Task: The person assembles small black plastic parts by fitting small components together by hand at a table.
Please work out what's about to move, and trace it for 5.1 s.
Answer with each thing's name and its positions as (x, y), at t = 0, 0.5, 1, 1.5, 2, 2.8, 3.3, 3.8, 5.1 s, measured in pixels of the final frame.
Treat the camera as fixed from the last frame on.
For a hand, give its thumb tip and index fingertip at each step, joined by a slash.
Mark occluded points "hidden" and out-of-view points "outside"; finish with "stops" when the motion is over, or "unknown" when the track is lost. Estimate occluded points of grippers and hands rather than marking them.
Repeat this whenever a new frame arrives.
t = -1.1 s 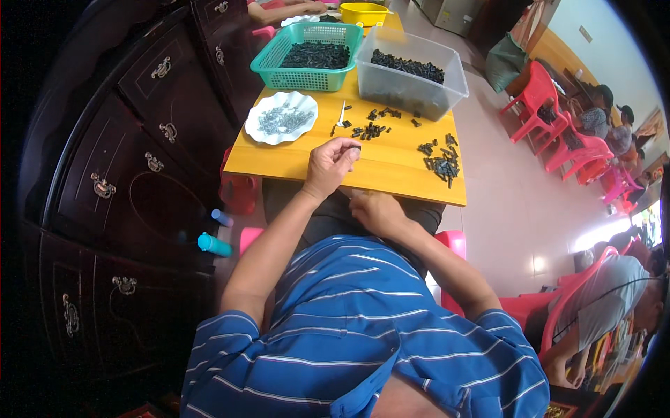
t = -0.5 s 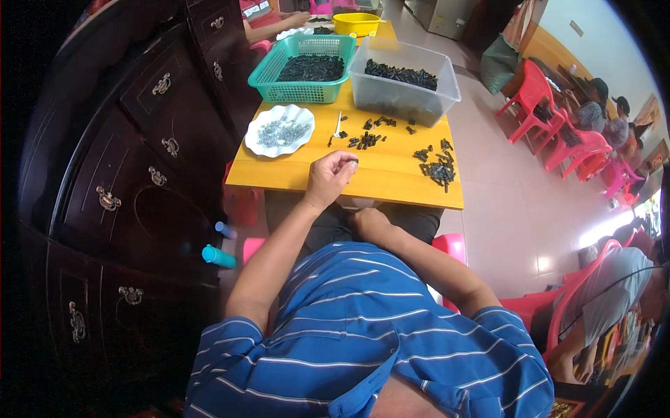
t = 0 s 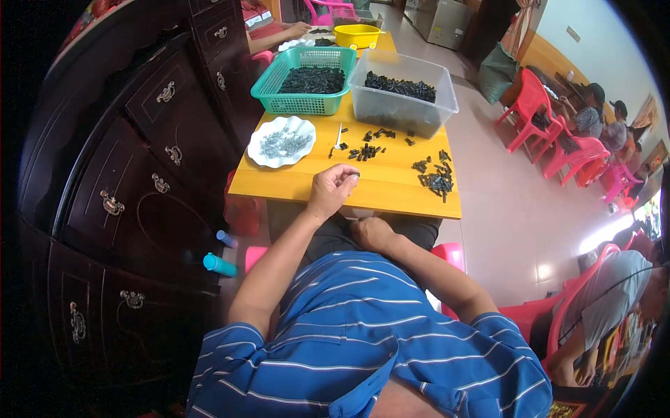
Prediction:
small black plastic part: (355, 175) (357, 177) (372, 193) (375, 195) (377, 198) (371, 184) (361, 178) (361, 177) (366, 183)
left hand: (355, 178)/(357, 174) (357, 180)/(359, 177) (370, 195)/(375, 193) (372, 197)/(375, 196) (374, 201)/(376, 199) (367, 186)/(372, 184) (359, 182)/(362, 179) (359, 181)/(362, 178) (363, 187)/(367, 183)
right hand: (358, 234)/(360, 234) (364, 223)/(363, 219) (384, 196)/(381, 196) (382, 199)/(382, 197) (382, 198)/(383, 198) (391, 161)/(391, 159) (384, 150)/(387, 143) (388, 149)/(392, 146) (376, 181)/(374, 179)

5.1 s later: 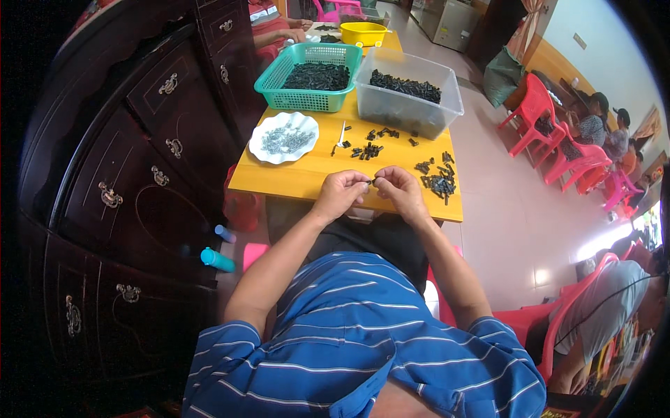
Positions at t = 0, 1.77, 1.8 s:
right hand: (378, 181)/(377, 178) (374, 186)/(371, 192) (374, 186)/(370, 192)

